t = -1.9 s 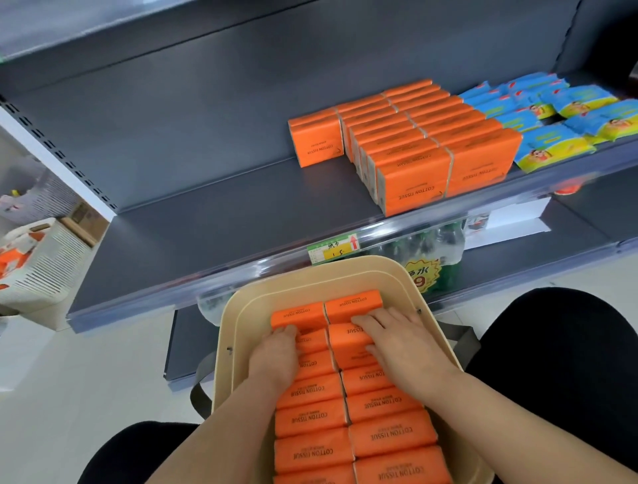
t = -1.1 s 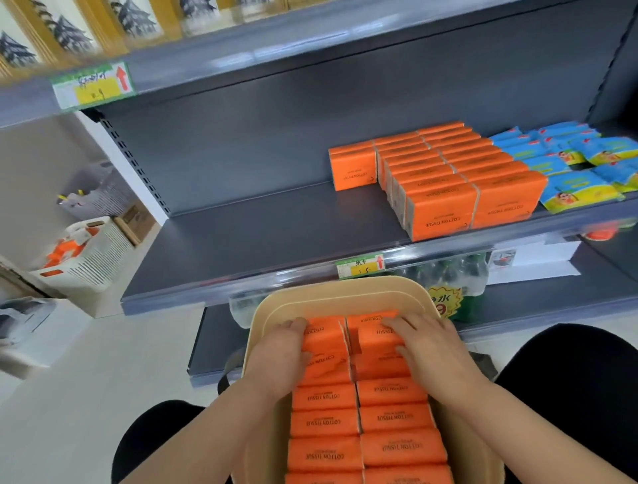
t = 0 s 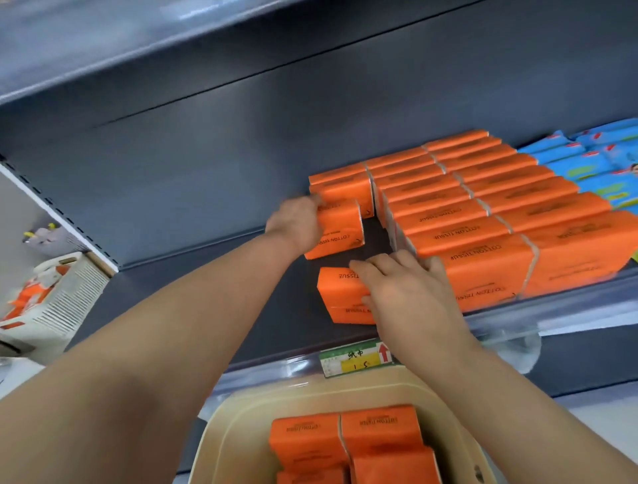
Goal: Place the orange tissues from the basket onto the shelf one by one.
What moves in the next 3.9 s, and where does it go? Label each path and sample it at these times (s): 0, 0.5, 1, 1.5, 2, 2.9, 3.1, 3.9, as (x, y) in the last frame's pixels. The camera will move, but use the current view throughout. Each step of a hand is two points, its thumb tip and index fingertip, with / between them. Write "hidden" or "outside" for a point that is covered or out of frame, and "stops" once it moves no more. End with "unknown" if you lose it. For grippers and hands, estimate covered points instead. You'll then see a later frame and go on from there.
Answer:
orange tissue pack: (334, 229) (349, 211) (337, 187) stops
orange tissue pack: (354, 294) (351, 293) (341, 244) (342, 226) (347, 216) stops
orange tissue pack: (311, 477) (311, 477) (311, 477) (311, 477) (311, 477) outside outside outside
orange tissue pack: (395, 468) (395, 468) (395, 468) (395, 468) (395, 468) (406, 459) (405, 470) outside
left hand: (314, 223)/(323, 198) (326, 202)/(325, 176) (271, 222)/(277, 200) (286, 232)/(293, 209) (270, 394)/(279, 361) outside/(283, 481) outside/(286, 480) outside
right hand: (380, 307)/(362, 272) (379, 305)/(363, 271) (355, 224)/(332, 208) (361, 213)/(341, 188) (389, 414)/(354, 379) outside/(383, 458) outside outside

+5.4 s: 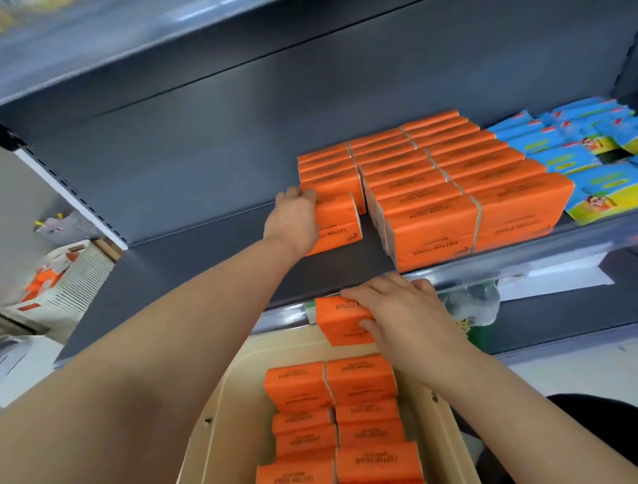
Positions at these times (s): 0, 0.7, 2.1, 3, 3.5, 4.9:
orange tissue pack: (332, 224) (321, 190) stops
orange tissue pack: (347, 319) (335, 306) (322, 215) stops
orange tissue pack: (298, 386) (298, 386) (298, 386) (298, 389) (301, 388) (292, 321)
orange tissue pack: (361, 378) (361, 378) (361, 378) (358, 390) (358, 430) (362, 357)
left hand: (312, 222)/(312, 196) (281, 226)/(285, 196) (255, 403)/(268, 378) (256, 418)/(269, 387) (273, 406)/(285, 373) (273, 333)/(267, 303)
right hand: (359, 312)/(336, 278) (343, 307)/(322, 272) (381, 395)/(353, 378) (360, 390)/(352, 373) (360, 449)/(347, 412) (367, 365)/(346, 322)

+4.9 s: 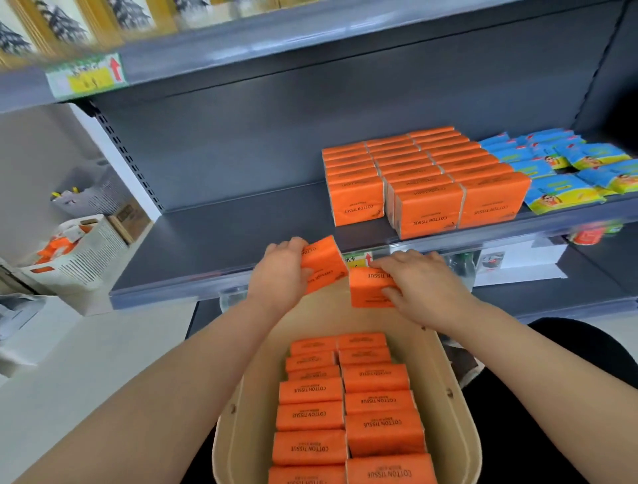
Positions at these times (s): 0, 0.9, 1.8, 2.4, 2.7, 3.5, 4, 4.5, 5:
orange tissue pack: (320, 264) (365, 207) (353, 188) stops
orange tissue pack: (374, 286) (370, 261) (361, 221) stops
orange tissue pack: (311, 390) (311, 390) (311, 390) (311, 390) (311, 390) (313, 391) (315, 389) (307, 352) (301, 309)
orange tissue pack: (376, 377) (376, 377) (376, 377) (376, 377) (376, 377) (368, 375) (362, 361) (365, 336) (367, 310)
left hand: (309, 266)/(305, 246) (349, 201)/(354, 184) (296, 247)/(305, 229) (288, 278)/(304, 259) (289, 332)/(303, 317) (300, 366)/(301, 359) (314, 388)/(312, 368) (292, 356)/(294, 343) (284, 306)/(287, 287)
right hand: (381, 284)/(367, 256) (379, 252)/(366, 229) (364, 209)/(350, 190) (377, 237)/(352, 213) (373, 316)/(354, 300) (363, 376)/(357, 358) (362, 361)/(350, 332) (371, 344)/(363, 322) (369, 306)/(358, 279)

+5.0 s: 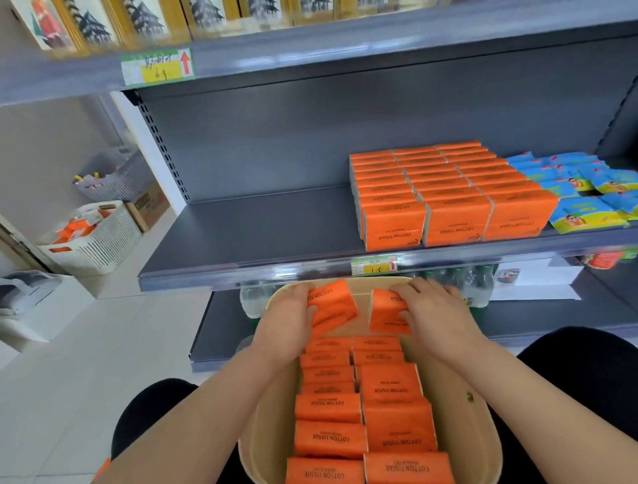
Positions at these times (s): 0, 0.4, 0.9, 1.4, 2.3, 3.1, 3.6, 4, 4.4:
orange tissue pack: (330, 304) (313, 227) (320, 213) (328, 173) (328, 161) stops
orange tissue pack: (395, 310) (386, 210) (391, 162) (391, 161) (318, 157) (330, 178) stops
orange tissue pack: (328, 407) (328, 407) (328, 407) (328, 407) (328, 407) (328, 407) (328, 407) (333, 381) (333, 381)
left hand: (314, 300)/(316, 282) (295, 220)/(295, 206) (301, 211)/(306, 194) (309, 169)/(317, 160) (274, 170)/(280, 151) (296, 185)/(301, 167) (314, 270)/(324, 251) (311, 361)/(320, 350) (309, 359)/(319, 348)
right hand: (397, 306)/(387, 280) (395, 209)/(388, 182) (399, 158)/(389, 137) (404, 154)/(387, 129) (322, 149)/(313, 133) (336, 167)/(328, 151) (361, 282)/(351, 265) (397, 361)/(388, 355) (391, 383)/(390, 366)

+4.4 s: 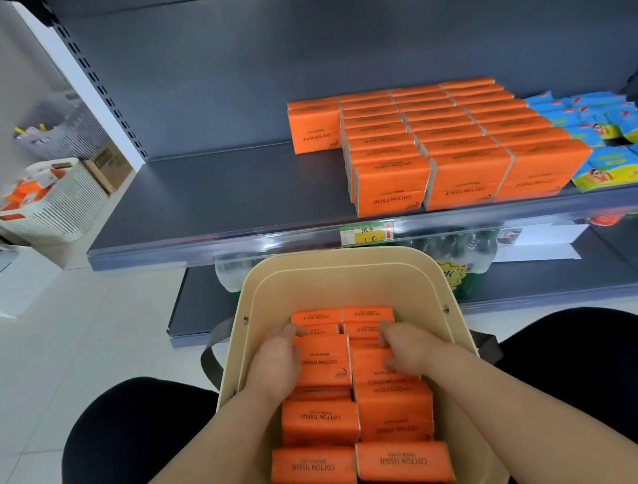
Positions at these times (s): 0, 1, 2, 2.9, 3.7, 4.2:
orange tissue pack: (322, 361) (328, 377) (294, 206) (320, 138) (312, 126) (312, 126)
orange tissue pack: (381, 361) (387, 358) (379, 246) (370, 230) (365, 234) (321, 226)
left hand: (295, 341)/(305, 327) (326, 379)/(317, 349) (277, 213)/(279, 183) (296, 136)/(301, 118) (289, 163)/(294, 145) (259, 248)/(265, 233)
right hand: (384, 362)/(383, 345) (397, 353)/(387, 334) (388, 242)/(373, 217) (372, 229)/(359, 201) (364, 232)/(352, 203) (332, 228)/(317, 196)

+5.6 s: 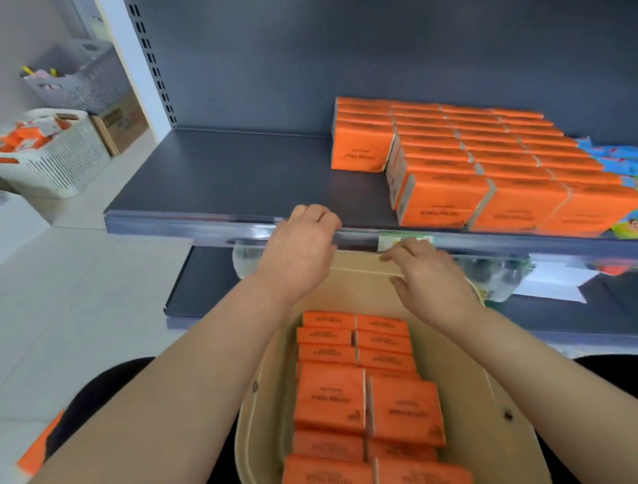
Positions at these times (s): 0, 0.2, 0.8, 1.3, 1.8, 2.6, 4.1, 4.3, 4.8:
orange tissue pack: (330, 397) (330, 397) (329, 396) (329, 406) (350, 332) (346, 174) (355, 138) stops
orange tissue pack: (406, 410) (406, 410) (406, 402) (415, 380) (432, 331) (431, 243) (360, 178) (358, 169) (358, 169)
left hand: (331, 239)/(336, 220) (348, 301)/(361, 286) (330, 366)/(337, 349) (324, 410)/(327, 364) (342, 340)/(343, 315) (322, 163)/(332, 148) (284, 232)/(294, 214) (293, 228)/(301, 209) (296, 222)/(307, 202)
right hand: (396, 278)/(381, 255) (409, 363)/(390, 341) (423, 376)/(408, 360) (438, 375)/(421, 348) (457, 333)/(442, 309) (435, 248)/(431, 215) (369, 174)/(366, 140) (369, 169)/(362, 139) (374, 169)/(368, 135)

